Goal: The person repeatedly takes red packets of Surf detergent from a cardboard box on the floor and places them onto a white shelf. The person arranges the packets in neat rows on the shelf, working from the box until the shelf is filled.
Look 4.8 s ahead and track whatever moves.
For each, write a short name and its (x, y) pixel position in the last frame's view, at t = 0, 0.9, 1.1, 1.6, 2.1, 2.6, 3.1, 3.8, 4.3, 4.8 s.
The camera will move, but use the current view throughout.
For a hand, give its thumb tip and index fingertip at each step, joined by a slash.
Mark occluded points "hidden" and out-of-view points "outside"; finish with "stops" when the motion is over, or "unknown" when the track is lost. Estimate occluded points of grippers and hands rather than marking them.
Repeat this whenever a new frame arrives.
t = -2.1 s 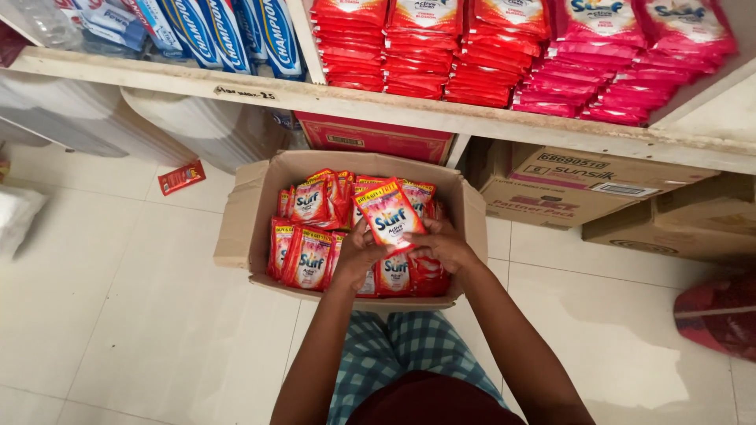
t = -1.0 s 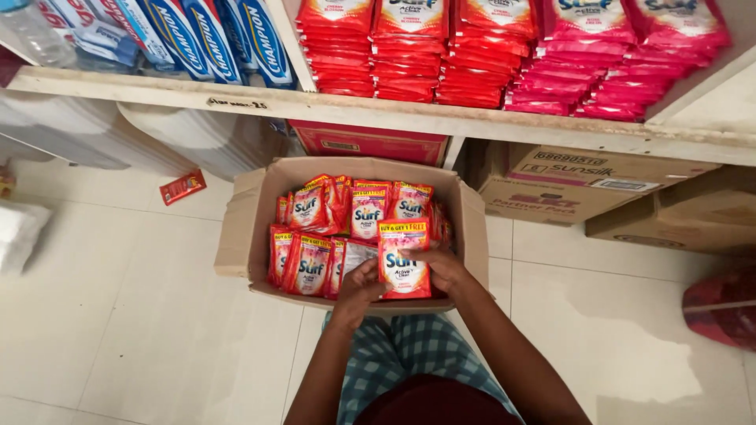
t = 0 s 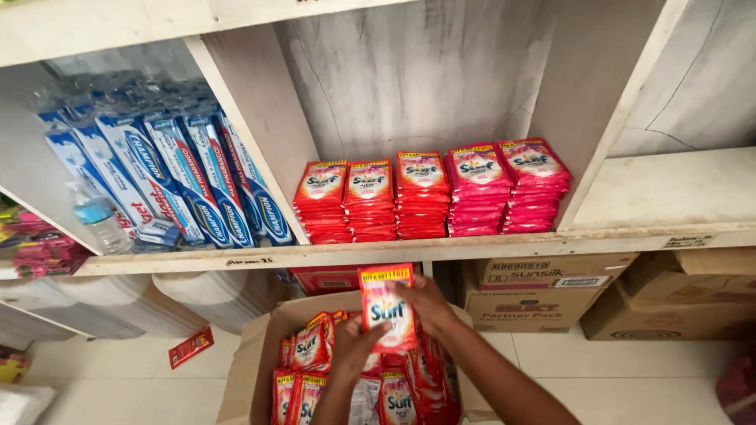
red Surf detergent packet: (387, 308) (368, 166) (368, 171) (368, 173) (362, 178) (352, 189) stops
red Surf detergent packet: (365, 399) (365, 399) (365, 399) (365, 399) (365, 399) (365, 399) (365, 399) (365, 410) (387, 406) (371, 365)
left hand: (387, 324)/(384, 322) (354, 173)/(354, 167) (357, 177)/(350, 168) (355, 186)/(347, 176) (349, 183)/(340, 181) (326, 214)/(328, 213) (329, 370)/(327, 377) (375, 412)/(360, 401) (369, 400)/(372, 400) (367, 373)/(370, 365)
right hand: (390, 287)/(387, 282) (382, 142)/(381, 140) (385, 149)/(384, 142) (389, 156)/(389, 145) (364, 169)/(361, 164) (367, 188)/(370, 182) (373, 357)/(369, 348) (398, 405)/(392, 412) (405, 394)/(405, 392) (412, 346)/(393, 348)

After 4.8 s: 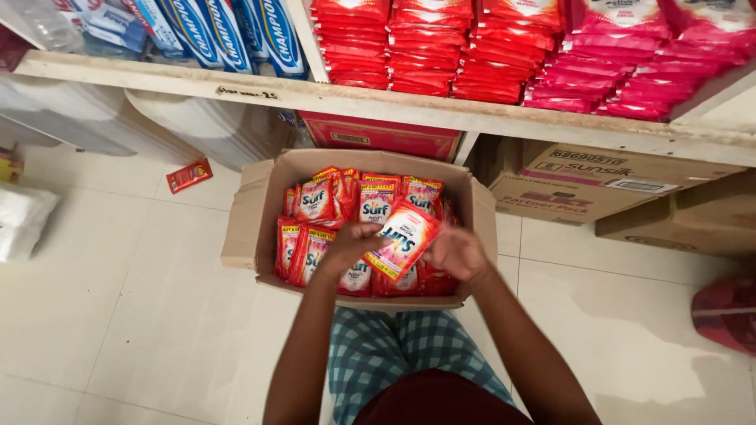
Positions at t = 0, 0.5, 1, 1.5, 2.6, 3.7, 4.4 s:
red Surf detergent packet: (402, 240) (409, 242) (417, 227) (424, 236) outside outside outside
left hand: (388, 239)/(390, 229) (392, 235)/(393, 219) (363, 217)/(397, 201) (414, 238)/(415, 220) (389, 35)/outside outside (312, 5)/outside
right hand: (444, 223)/(421, 219) (433, 241)/(431, 231) (436, 238)/(435, 225) (433, 233)/(431, 225) outside outside outside

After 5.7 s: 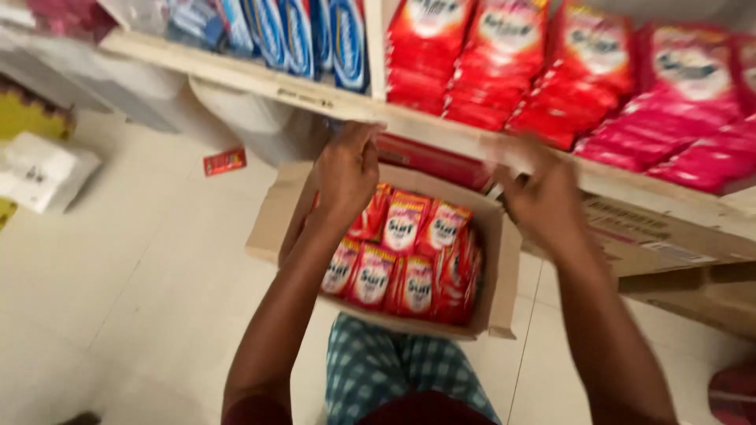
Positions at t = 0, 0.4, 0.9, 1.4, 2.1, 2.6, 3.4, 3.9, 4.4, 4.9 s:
red Surf detergent packet: (417, 287) (417, 287) (417, 287) (412, 279) (425, 226) (453, 248) (470, 262) (460, 252) (465, 260) (470, 264)
left hand: (368, 139)/(381, 121) (357, 240)/(353, 245) (327, 243)/(327, 240) (338, 242)/(335, 236) (415, 232)/(399, 212) (440, 276)/(437, 239) (446, 284)/(451, 269) (443, 271)/(444, 249) (447, 277)/(443, 259) (448, 268)/(446, 259)
right hand: (491, 164)/(488, 143) (424, 293)/(418, 286) (421, 302)/(414, 301) (412, 299)/(410, 294) (434, 255)/(433, 247) (458, 265)/(458, 261) (479, 244)/(469, 242) (459, 259)/(459, 237) (467, 247)/(467, 230) (499, 247)/(473, 235)

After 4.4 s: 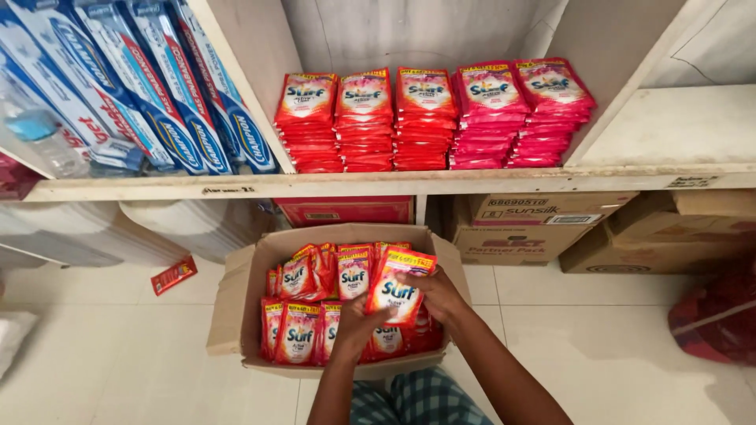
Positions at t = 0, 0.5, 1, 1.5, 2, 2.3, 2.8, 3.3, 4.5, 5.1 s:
red Surf detergent packet: (399, 287) (404, 289) (401, 292) (392, 286) (384, 281) (374, 251) (355, 113) (355, 87) (346, 82) (346, 82)
left hand: (393, 308)/(387, 294) (389, 299)/(387, 292) (387, 310)/(382, 298) (382, 306)/(380, 298) (376, 307)/(374, 295) (368, 281)/(362, 264) (333, 152)/(326, 143) (331, 108)/(329, 105) (319, 83)/(318, 64) (316, 82)/(299, 69)
right hand: (399, 276)/(398, 261) (429, 267)/(407, 264) (423, 277)/(404, 270) (391, 277)/(393, 261) (395, 261)/(384, 260) (379, 252)/(377, 235) (373, 86)/(370, 96) (372, 65)/(372, 65) (333, 94)/(336, 70) (331, 93)/(337, 70)

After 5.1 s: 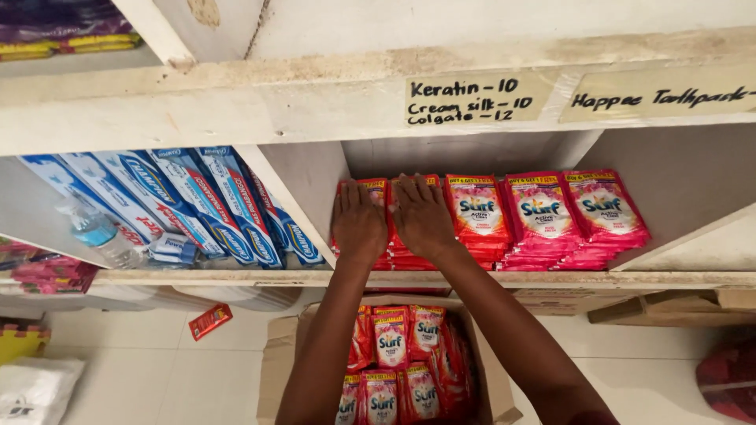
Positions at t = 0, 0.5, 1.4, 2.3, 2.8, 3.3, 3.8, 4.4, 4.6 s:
red Surf detergent packet: (347, 401) (347, 401) (347, 401) (349, 399) (341, 398) (367, 378) (399, 362) (410, 352) (413, 349)
left hand: (379, 199)/(359, 182) (368, 250)/(357, 217) (321, 376)/(326, 370) (343, 396)/(337, 384) (349, 401)/(342, 393) (361, 377)/(360, 366) (398, 386)/(397, 371) (406, 372)/(405, 364) (413, 374)/(407, 361)
right hand: (392, 208)/(397, 181) (470, 207)/(459, 180) (422, 411)/(418, 403) (412, 413)/(410, 408) (401, 391)/(401, 388) (393, 361)/(389, 354) (410, 347)/(404, 347) (432, 335)/(426, 329) (435, 335)/(430, 327)

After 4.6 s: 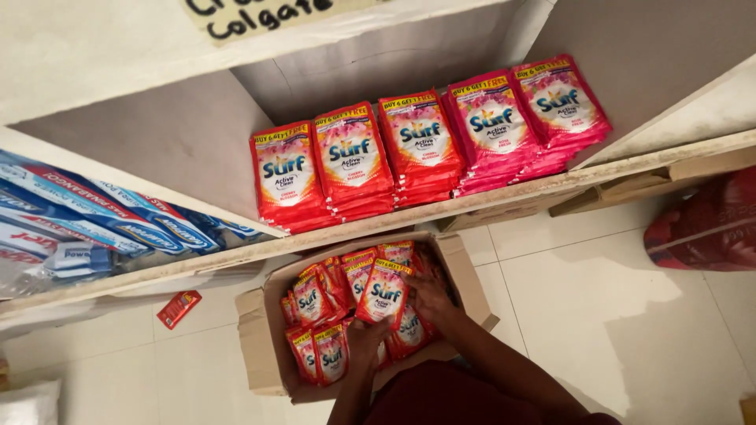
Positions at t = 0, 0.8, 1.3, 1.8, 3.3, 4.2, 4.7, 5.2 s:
red Surf detergent packet: (384, 292) (395, 308) (407, 314) (402, 319) (365, 293) (398, 152) (417, 116) (418, 115)
left hand: (389, 316)/(381, 305) (392, 328)/(387, 321) (397, 310)/(403, 310) (395, 298)/(397, 291) (323, 288)/(340, 275) (375, 166)/(349, 116) (391, 120)/(368, 78) (379, 126)/(388, 113)
right hand: (403, 273)/(397, 266) (397, 284)/(392, 275) (405, 277)/(401, 273) (405, 282)/(408, 282) (403, 305)/(402, 314) (428, 142)/(430, 146) (442, 111)/(443, 99) (444, 115)/(444, 100)

